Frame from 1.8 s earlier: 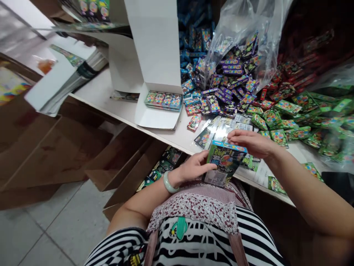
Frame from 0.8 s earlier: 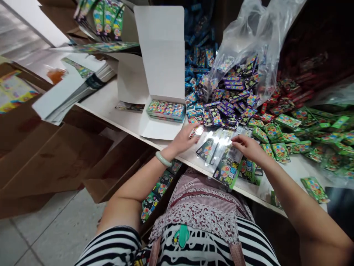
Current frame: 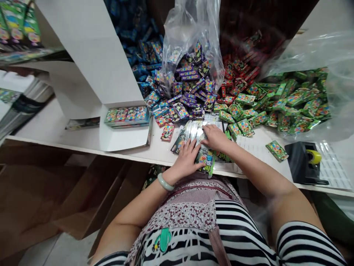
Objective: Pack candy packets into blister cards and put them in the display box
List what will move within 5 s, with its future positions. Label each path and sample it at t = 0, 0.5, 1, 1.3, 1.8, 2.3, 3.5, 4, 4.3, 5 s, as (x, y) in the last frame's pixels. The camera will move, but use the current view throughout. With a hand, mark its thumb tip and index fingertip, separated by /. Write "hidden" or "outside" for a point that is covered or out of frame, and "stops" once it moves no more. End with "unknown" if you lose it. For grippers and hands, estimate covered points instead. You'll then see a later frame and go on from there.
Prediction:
printed blister card in clear sleeve: (206, 156) (203, 153) (205, 148) (198, 145) (190, 138) (198, 131) (199, 162) (199, 163) (199, 163) (194, 168)
left hand: (204, 163)/(201, 144) (203, 161)/(200, 141) (199, 151)/(197, 138) (187, 141)/(192, 138) (179, 141)/(182, 134) (192, 149)/(192, 143) (192, 150)/(185, 133) (189, 149)/(188, 144) (189, 141)/(187, 141) (190, 146)/(187, 148)
right hand: (201, 142)/(201, 129) (205, 143)/(206, 132) (204, 128)/(210, 128) (202, 138)/(204, 136) (202, 129)/(200, 118) (202, 134)/(206, 135) (209, 151)/(206, 136) (209, 150)/(206, 145) (207, 144)/(209, 142) (196, 146)/(201, 148)

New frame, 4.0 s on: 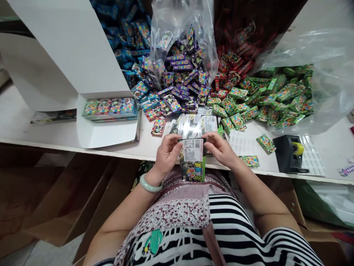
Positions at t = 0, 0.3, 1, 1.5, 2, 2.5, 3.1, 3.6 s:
left hand: (182, 143)/(181, 138) (182, 135)/(179, 135) (184, 139)/(181, 142) (185, 146)/(184, 144) (186, 141)/(183, 141) (187, 140)/(183, 140) (192, 142)/(193, 142) (189, 140)/(190, 140)
right hand: (203, 143)/(200, 139) (201, 137)/(203, 136) (190, 140)/(195, 142) (196, 147)/(196, 145) (236, 128)/(232, 128) (239, 136)/(238, 137) (198, 139)/(201, 140) (191, 138)/(196, 138)

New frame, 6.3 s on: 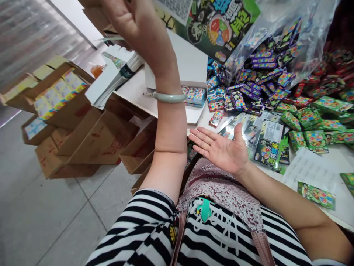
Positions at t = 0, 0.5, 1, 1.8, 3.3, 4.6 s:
printed blister card in clear sleeve: hidden hidden (255, 43) (250, 146) (245, 126) (239, 132)
green candy packet: hidden hidden hidden hidden outside (296, 132)
right hand: (236, 119)/(199, 129) (254, 126)/(213, 123) (213, 131)/(194, 133) (286, 158)/(282, 159) (338, 131)/outside (285, 145)/(286, 123)

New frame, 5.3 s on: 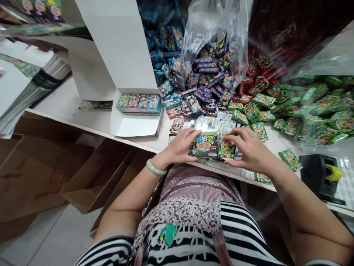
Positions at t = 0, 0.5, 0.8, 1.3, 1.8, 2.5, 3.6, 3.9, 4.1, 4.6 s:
printed blister card in clear sleeve: (202, 144) (200, 142) (205, 144) (205, 140) (201, 135) (193, 133) (198, 142) (201, 145) (203, 144) (191, 136)
green candy packet: (227, 146) (227, 149) (226, 144) (218, 138) hidden hidden hidden hidden hidden hidden
red candy packet: hidden hidden hidden hidden (241, 86) (235, 123) (223, 145) (222, 146) (223, 144) hidden
left hand: (200, 160)/(202, 131) (197, 157)/(199, 128) (201, 162)/(205, 131) (203, 156)/(203, 127) (199, 148)/(198, 120) (195, 149)/(190, 119) (197, 158)/(198, 129) (198, 161)/(201, 132) (200, 159)/(201, 130) (194, 152)/(190, 123)
right hand: (225, 158)/(223, 137) (227, 163)/(219, 144) (226, 155)/(219, 135) (219, 145)/(214, 132) (239, 92)/(244, 88) (232, 125)/(233, 123) (226, 153)/(215, 140) (225, 153)/(214, 141) (219, 154)/(211, 132) (223, 113)/(223, 107)

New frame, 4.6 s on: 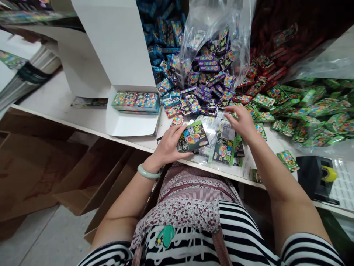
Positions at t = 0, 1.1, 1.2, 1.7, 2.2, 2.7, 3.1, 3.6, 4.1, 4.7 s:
printed blister card in clear sleeve: (191, 137) (194, 140) (195, 140) (195, 143) (195, 143) (194, 148) (194, 149) (196, 148) (198, 145) (182, 138)
purple candy packet: (224, 109) (219, 138) (221, 139) (215, 142) (216, 140) (221, 144) (223, 144) (223, 148) (215, 142) hidden
left hand: (194, 154)/(190, 124) (195, 156)/(192, 126) (196, 157)/(193, 126) (196, 159)/(193, 130) (195, 160)/(193, 129) (192, 163)/(196, 134) (192, 165)/(196, 133) (194, 164)/(196, 133) (197, 162)/(197, 131) (186, 155)/(179, 125)
right hand: (224, 114)/(223, 108) (222, 135)/(222, 127) (223, 136)/(223, 128) (217, 138)/(215, 131) (212, 154)/(212, 124) (225, 156)/(215, 134) (228, 155)/(217, 134) (226, 161)/(215, 139) (213, 156)/(206, 130) (200, 114)/(199, 111)

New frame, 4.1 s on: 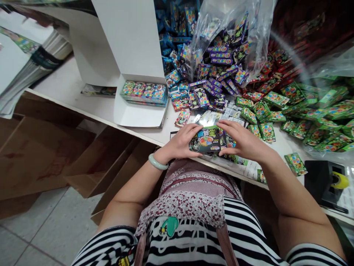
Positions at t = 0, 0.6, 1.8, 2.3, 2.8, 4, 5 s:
printed blister card in clear sleeve: (204, 140) (189, 132) (163, 135) (188, 135) (189, 137) (203, 136) (210, 165)
blue candy packet: hidden hidden (180, 88) (222, 130) (223, 127) (216, 132) (212, 146)
left hand: (202, 157)/(204, 125) (191, 150)/(186, 118) (169, 155)/(155, 122) (189, 152)/(185, 121) (191, 153)/(190, 124) (205, 152)/(196, 124) (207, 159)/(205, 139)
right hand: (218, 152)/(214, 125) (208, 109)/(206, 106) (182, 93)/(183, 91) (223, 135)/(224, 117) (227, 137)/(220, 118) (217, 151)/(217, 134) (217, 151)/(214, 147)

